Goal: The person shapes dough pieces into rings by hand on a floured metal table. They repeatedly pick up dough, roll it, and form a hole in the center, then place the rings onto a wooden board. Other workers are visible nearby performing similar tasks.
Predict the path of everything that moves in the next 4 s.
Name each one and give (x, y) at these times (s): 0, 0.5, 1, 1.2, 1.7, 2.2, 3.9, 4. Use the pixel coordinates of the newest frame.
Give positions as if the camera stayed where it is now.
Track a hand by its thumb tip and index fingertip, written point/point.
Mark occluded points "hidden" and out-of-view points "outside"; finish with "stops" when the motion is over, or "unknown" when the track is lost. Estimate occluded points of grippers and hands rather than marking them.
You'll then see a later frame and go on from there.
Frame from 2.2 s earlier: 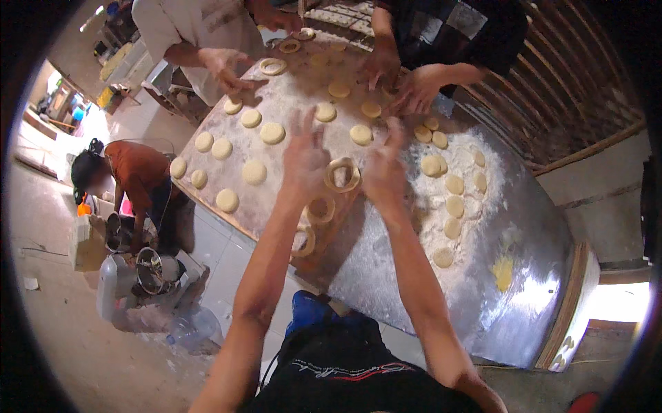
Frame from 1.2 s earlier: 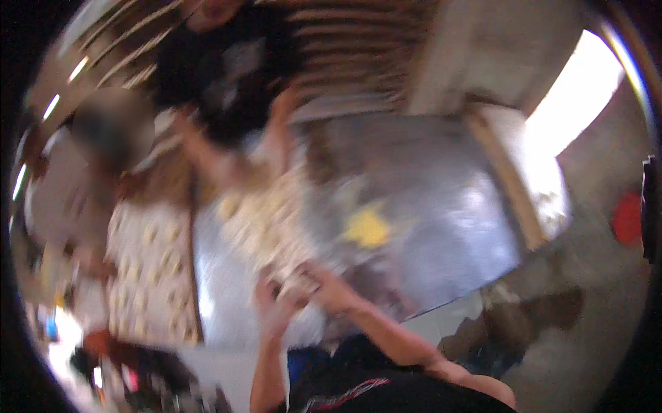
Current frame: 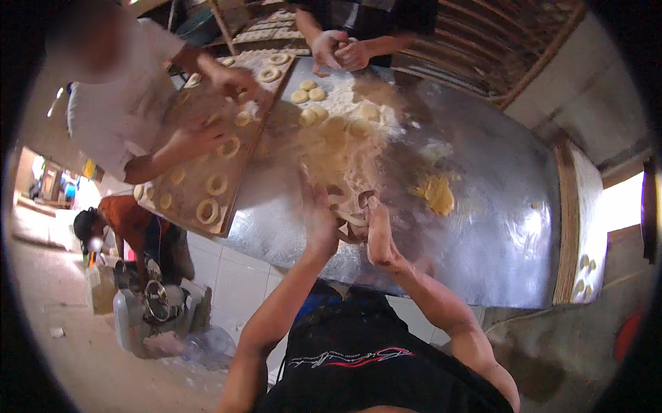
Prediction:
pale dough piece: (352, 217) (307, 229) (219, 236) (199, 216) (186, 203) stops
pale dough piece: (178, 176) (178, 176) (178, 176) (178, 176) (178, 176) (249, 183) (301, 199) (307, 201)
left hand: (319, 193)/(303, 171) (277, 209)/(252, 187) (198, 220)/(174, 208) (180, 215)/(163, 203) (180, 201)/(174, 195) (208, 207)/(200, 203) (288, 180)/(277, 165) (291, 183)/(284, 170)
right hand: (371, 194)/(351, 190) (328, 201)/(311, 202) (212, 217)/(213, 209) (191, 209)/(194, 201) (187, 172)/(190, 157) (256, 183)/(265, 169) (309, 213)/(322, 186) (311, 212)/(323, 186)

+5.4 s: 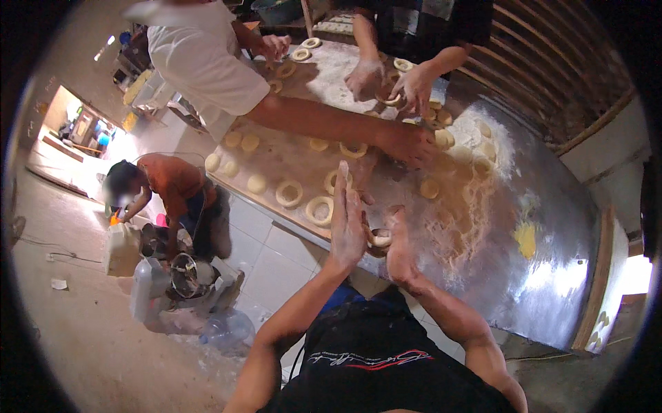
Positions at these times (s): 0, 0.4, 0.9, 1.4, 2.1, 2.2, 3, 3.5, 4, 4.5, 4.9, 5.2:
pale dough piece: (380, 239) (310, 180) (312, 168) (309, 166) stops
pale dough piece: (319, 142) (319, 142) (318, 141) (437, 228) (469, 247) (471, 248) (458, 233) (474, 261) (452, 261) (338, 168) (316, 135) (316, 136)
left hand: (351, 197)/(340, 173) (296, 167)/(298, 155) (308, 165)/(305, 153) (340, 164)/(328, 148) (461, 249)/(455, 240) (463, 249)/(459, 231) (449, 199)/(432, 173) (454, 224)/(446, 202) (435, 223)/(415, 190) (332, 171)/(328, 147) (314, 134)/(311, 121) (291, 128)/(284, 114)
right hand: (390, 219)/(380, 211) (313, 172)/(316, 165) (320, 142)/(329, 130) (433, 227)/(451, 211) (469, 253)/(470, 245) (471, 251)/(473, 243) (453, 245)/(459, 223) (483, 262)/(474, 246) (453, 253)/(450, 231) (344, 173)/(351, 149) (360, 125)/(377, 103) (330, 149)/(337, 131)

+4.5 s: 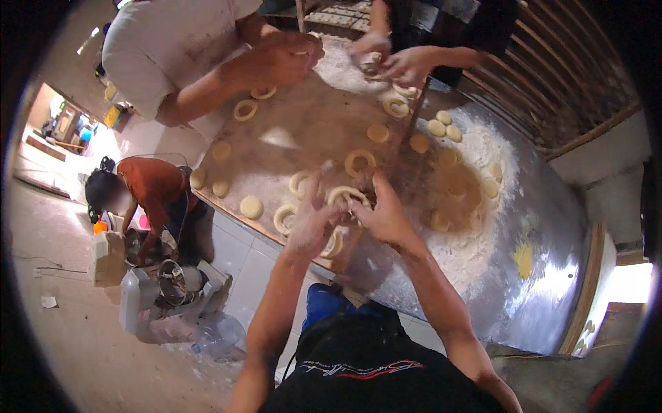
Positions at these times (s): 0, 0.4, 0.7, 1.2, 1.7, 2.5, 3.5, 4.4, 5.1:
pale dough piece: (348, 199) (317, 151) stops
pale dough piece: (251, 206) (251, 206) (251, 206) (263, 229) (345, 248) (465, 268) (474, 284) (344, 256) (287, 223)
left hand: (341, 201)/(334, 170) (313, 148)/(310, 132) (289, 142)/(280, 124) (210, 195)/(205, 191) (449, 274)/(462, 256) (466, 262)/(472, 222) (461, 256)/(452, 231) (310, 235)/(292, 209) (231, 182)/(223, 170)
right hand: (351, 200)/(360, 173) (370, 144)/(391, 120) (334, 170)/(343, 149) (264, 240)/(267, 223) (481, 279)/(496, 270) (463, 271)/(478, 259) (496, 297)/(497, 269) (352, 242)/(344, 228) (254, 193)/(257, 172)

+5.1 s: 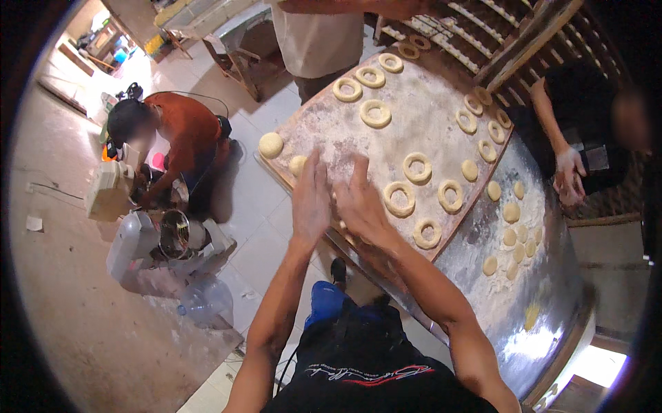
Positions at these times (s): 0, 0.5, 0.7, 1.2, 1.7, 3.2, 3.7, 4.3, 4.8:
pale dough piece: (374, 232) (341, 197) stops
pale dough piece: (490, 265) (490, 265) (489, 259) (513, 315) (505, 312) (409, 253) (361, 168) (370, 164) (370, 164)
pale dough piece: (298, 165) (298, 165) (298, 165) (298, 165) (298, 165) (298, 165) (298, 165) (480, 277) (489, 291)
left hand: (322, 166)/(312, 148) (438, 226)/(433, 202) (487, 259)/(487, 245) (505, 315)/(511, 301) (508, 312)/(519, 288) (404, 229)/(406, 204) (235, 138)/(226, 128) (444, 245)/(444, 236) (478, 301)/(491, 281)
right hand: (344, 188)/(351, 164) (471, 298)/(476, 289) (480, 326)/(487, 320) (514, 318)/(515, 308) (501, 311)/(522, 302) (407, 228)/(402, 213) (357, 146)/(365, 131) (477, 277)/(493, 263) (499, 328)/(510, 324)

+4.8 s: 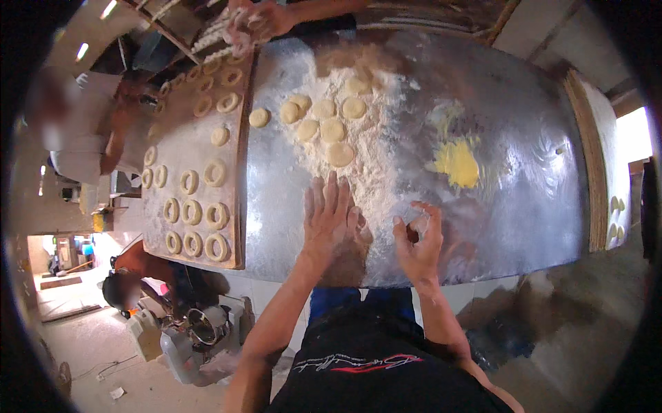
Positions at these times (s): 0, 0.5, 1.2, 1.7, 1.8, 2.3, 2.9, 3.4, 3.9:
pale dough piece: (322, 202) (342, 206) (350, 194) (366, 212) (371, 218) (388, 230) (369, 242) (271, 246) (179, 256)
left hand: (351, 212)/(343, 183) (336, 215)/(325, 206) (337, 202)/(330, 152) (328, 185)/(313, 162) (330, 185)/(318, 166) (355, 189)/(368, 180) (318, 208)/(288, 179) (231, 233)/(203, 215) (150, 259)/(137, 251)
right hand: (398, 223)/(412, 205) (359, 207)/(357, 197) (354, 197)/(363, 176) (374, 230)/(384, 178) (392, 229)/(394, 181) (412, 232)/(406, 199) (408, 216)/(377, 218) (266, 218)/(269, 234) (161, 244)/(168, 246)

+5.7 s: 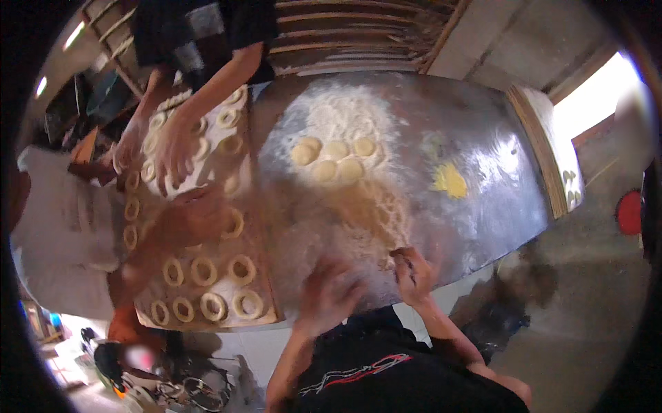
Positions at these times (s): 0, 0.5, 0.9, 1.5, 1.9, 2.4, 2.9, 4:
pale dough piece: (303, 154) (322, 136) (388, 170) (381, 186) (365, 220) (268, 285) (160, 320) (143, 301)
left hand: (344, 284)/(331, 264) (350, 142)/(340, 130) (391, 172)/(380, 165) (371, 202)/(355, 150) (330, 213)/(287, 200) (231, 296)/(214, 286) (145, 327)/(122, 328) (144, 319)/(132, 326)
right hand: (396, 259)/(393, 253) (476, 251)/(473, 250) (440, 192)/(435, 186) (384, 190)/(385, 173) (374, 220)/(367, 193) (259, 273)/(255, 278) (140, 314)/(146, 314) (263, 304)/(258, 303)

